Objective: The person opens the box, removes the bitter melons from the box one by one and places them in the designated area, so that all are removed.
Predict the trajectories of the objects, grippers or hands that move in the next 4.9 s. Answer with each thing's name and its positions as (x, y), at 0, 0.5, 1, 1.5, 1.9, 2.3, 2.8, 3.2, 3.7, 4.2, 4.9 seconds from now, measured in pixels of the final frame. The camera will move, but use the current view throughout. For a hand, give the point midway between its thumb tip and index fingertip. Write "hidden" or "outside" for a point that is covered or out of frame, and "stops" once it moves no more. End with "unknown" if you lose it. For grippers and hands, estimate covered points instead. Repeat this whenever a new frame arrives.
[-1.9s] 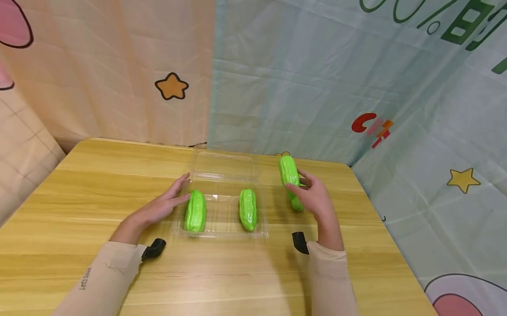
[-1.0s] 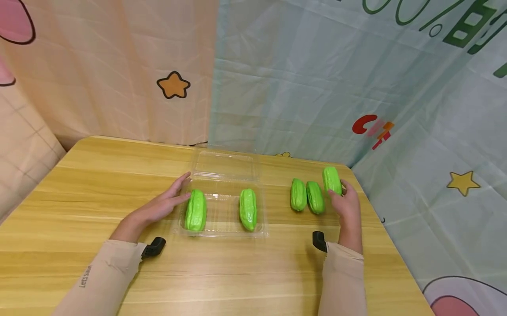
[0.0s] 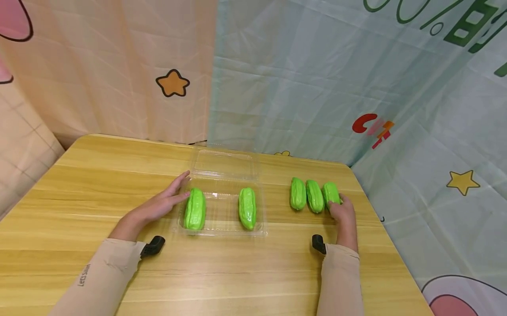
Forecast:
right hand: (336, 199) (338, 197) (345, 182) (325, 172) (305, 173) (290, 176) (274, 178) (262, 180) (246, 185) (222, 195) (201, 209)

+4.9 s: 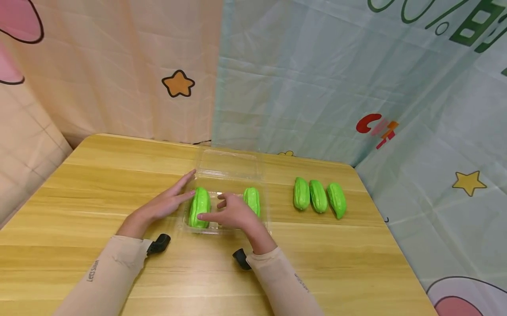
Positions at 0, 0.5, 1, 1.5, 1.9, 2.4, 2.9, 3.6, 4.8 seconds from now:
green bitter melon: (200, 208) (200, 208) (200, 207) (203, 204) (210, 201) (223, 190) (230, 186) (241, 182) (253, 179)
right hand: (205, 207) (198, 212) (194, 210) (200, 204) (207, 201) (221, 189) (228, 186) (239, 182) (251, 178)

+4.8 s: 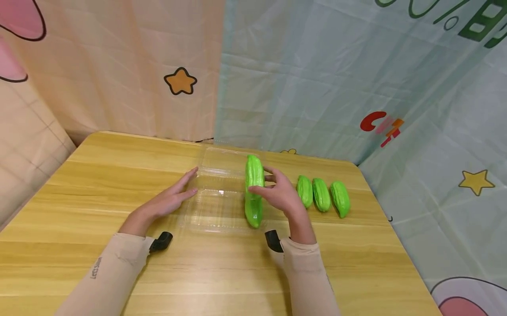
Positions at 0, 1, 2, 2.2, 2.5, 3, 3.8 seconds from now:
green bitter melon: (255, 177) (268, 177) (280, 186) stops
right hand: (254, 176) (269, 175) (282, 186) (281, 187) (280, 188) (281, 189) (286, 173)

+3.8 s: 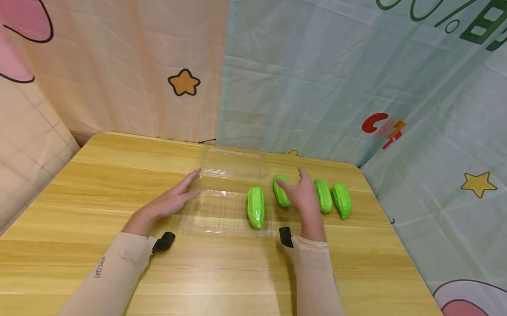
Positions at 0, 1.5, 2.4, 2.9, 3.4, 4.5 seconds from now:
green bitter melon: (256, 207) (256, 207) (256, 207) (256, 207) (248, 208) (240, 209)
right hand: (288, 173) (269, 179) (257, 188) (250, 194) (243, 195) (230, 203)

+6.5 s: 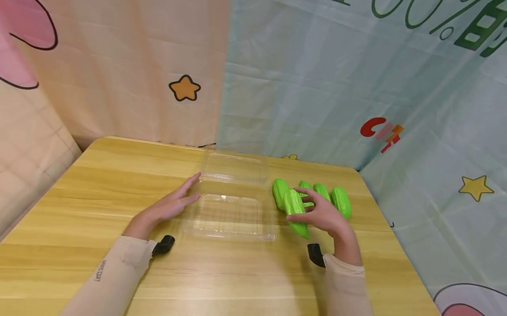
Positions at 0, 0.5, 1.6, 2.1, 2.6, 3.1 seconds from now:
green bitter melon: (296, 213) (326, 224) (348, 238) stops
right hand: (290, 204) (321, 216) (342, 232) (347, 221) (343, 199) (321, 183)

